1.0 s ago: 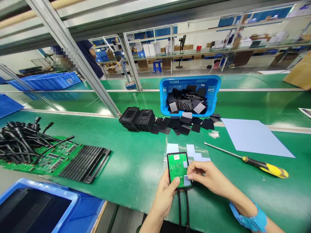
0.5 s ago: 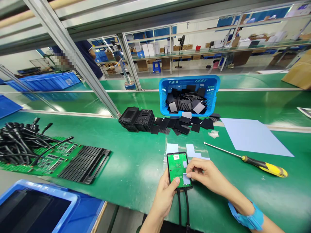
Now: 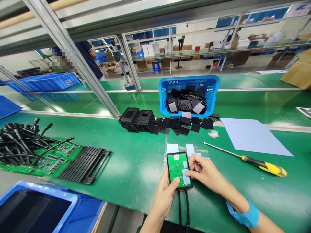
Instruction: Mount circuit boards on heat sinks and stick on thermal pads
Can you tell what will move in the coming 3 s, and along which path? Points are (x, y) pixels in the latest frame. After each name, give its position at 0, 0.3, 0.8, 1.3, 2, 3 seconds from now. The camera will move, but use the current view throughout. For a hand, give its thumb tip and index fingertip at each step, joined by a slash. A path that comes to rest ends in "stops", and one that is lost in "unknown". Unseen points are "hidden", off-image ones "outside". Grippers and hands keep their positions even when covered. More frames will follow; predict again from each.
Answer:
small light blue thermal pad: hidden hidden hidden hidden (200, 146) (182, 173)
right hand: (185, 172)/(191, 170) (187, 166)/(190, 166) (189, 167)/(189, 171) (194, 162)/(191, 162) (202, 144)/(198, 145) (184, 167)/(185, 172)

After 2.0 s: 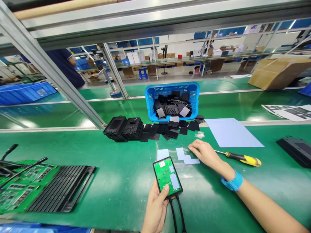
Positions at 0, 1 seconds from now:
small light blue thermal pad: (190, 149) (173, 179)
right hand: (191, 147)/(187, 148) (175, 173)/(177, 178)

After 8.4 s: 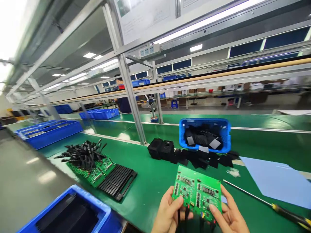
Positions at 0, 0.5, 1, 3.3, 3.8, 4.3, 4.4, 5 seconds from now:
green circuit board with two cables: (186, 186) (185, 194) (187, 190) (150, 175) (149, 175) stops
green circuit board with two cables: (208, 195) (203, 194) (203, 188) hidden hidden (233, 226) (224, 230) outside
black housing frame: (167, 146) (167, 146) (167, 146) (167, 146) (168, 147) (189, 202) (196, 220) outside
left hand: (184, 194)/(183, 190) (188, 196)/(188, 194) (192, 193)/(195, 198) (156, 161)/(154, 157) (165, 155)/(167, 156) unknown
right hand: (211, 203)/(216, 183) (210, 192)/(209, 195) (203, 198)/(203, 206) unknown

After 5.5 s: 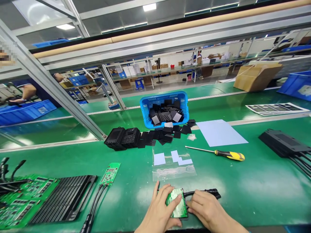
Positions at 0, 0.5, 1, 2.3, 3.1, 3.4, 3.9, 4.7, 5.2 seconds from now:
green circuit board with two cables: (176, 203) (175, 203) (175, 203) (175, 201) (175, 200) (172, 198) stops
black housing frame: (174, 205) (173, 205) (173, 205) (171, 203) stops
yellow and black screwdriver: (222, 153) (222, 153) (222, 153) (222, 153) (222, 153) (222, 153) (222, 153) (210, 160) (175, 181)
left hand: (180, 224)/(180, 196) (183, 228)/(181, 195) (183, 224)/(181, 196) (183, 222)/(181, 196) (182, 203)/(179, 201) (185, 218)/(182, 198) (181, 205)/(181, 199) (181, 208)/(184, 201) (181, 210)/(184, 204)
right hand: (189, 206)/(188, 208) (190, 196)/(187, 198) (190, 193)/(192, 204) (190, 203)/(182, 203) (189, 203)/(184, 202) (181, 217)/(178, 195) (178, 214)/(179, 197) (205, 159)/(209, 160) (161, 180)/(164, 185)

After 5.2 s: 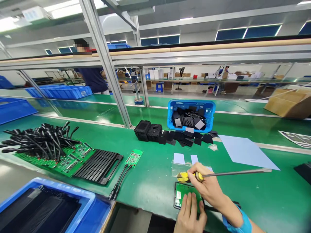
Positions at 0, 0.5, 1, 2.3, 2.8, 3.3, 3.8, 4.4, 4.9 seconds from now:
green circuit board with two cables: (188, 195) (182, 192) (191, 198) (192, 198) (199, 179) (205, 160) (199, 174) (187, 176) (183, 177)
black housing frame: (188, 197) (182, 194) (189, 199) (192, 199) (198, 180) (205, 161) (199, 176) (187, 178) (183, 178)
yellow and black screwdriver: (204, 176) (191, 199) (220, 199) (248, 172) (253, 177) stops
left hand: (200, 208)/(201, 205) (200, 210)/(202, 200) outside/(194, 182) (193, 219)/(196, 197) (197, 188)/(212, 173) (209, 170)/(205, 164) (194, 169)/(195, 164) (188, 183)/(187, 176) (183, 180)/(180, 172)
right hand: (187, 172)/(189, 179) (183, 196)/(185, 203) (208, 195)/(214, 206) (246, 173)/(242, 172) (223, 163)/(215, 159) (214, 163)/(204, 158) (205, 179)/(198, 171) (194, 183)/(188, 181) (201, 162)/(199, 166)

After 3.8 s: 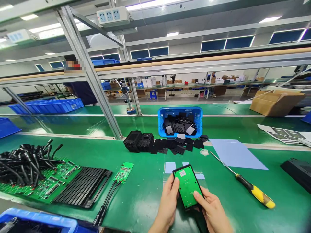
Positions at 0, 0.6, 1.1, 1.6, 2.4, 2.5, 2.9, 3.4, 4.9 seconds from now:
green circuit board with two cables: (188, 186) (178, 189) (175, 189) (177, 190) (177, 190) (177, 190) (177, 190) (155, 191) (163, 183)
black housing frame: (188, 187) (178, 190) (175, 191) (177, 191) (177, 192) (177, 192) (177, 192) (156, 193) (163, 184)
small light blue thermal pad: hidden (202, 176) (198, 175) (194, 174) (178, 177) (177, 176) (176, 175) (167, 173) (167, 173)
left hand: (182, 180)/(185, 174) (178, 197)/(178, 188) (174, 193)/(173, 184) (180, 202)/(176, 184) (181, 202)/(177, 183) (181, 201)/(177, 183) (180, 202)/(176, 185) (158, 201)/(156, 186) (167, 190)/(162, 178)
right hand: (194, 191)/(188, 182) (183, 196)/(179, 194) (193, 171)/(192, 174) (195, 169)/(193, 172) (185, 179)/(186, 185) (184, 179)/(185, 185) (185, 176)/(187, 180) (175, 173)/(176, 174) (176, 165)/(175, 168)

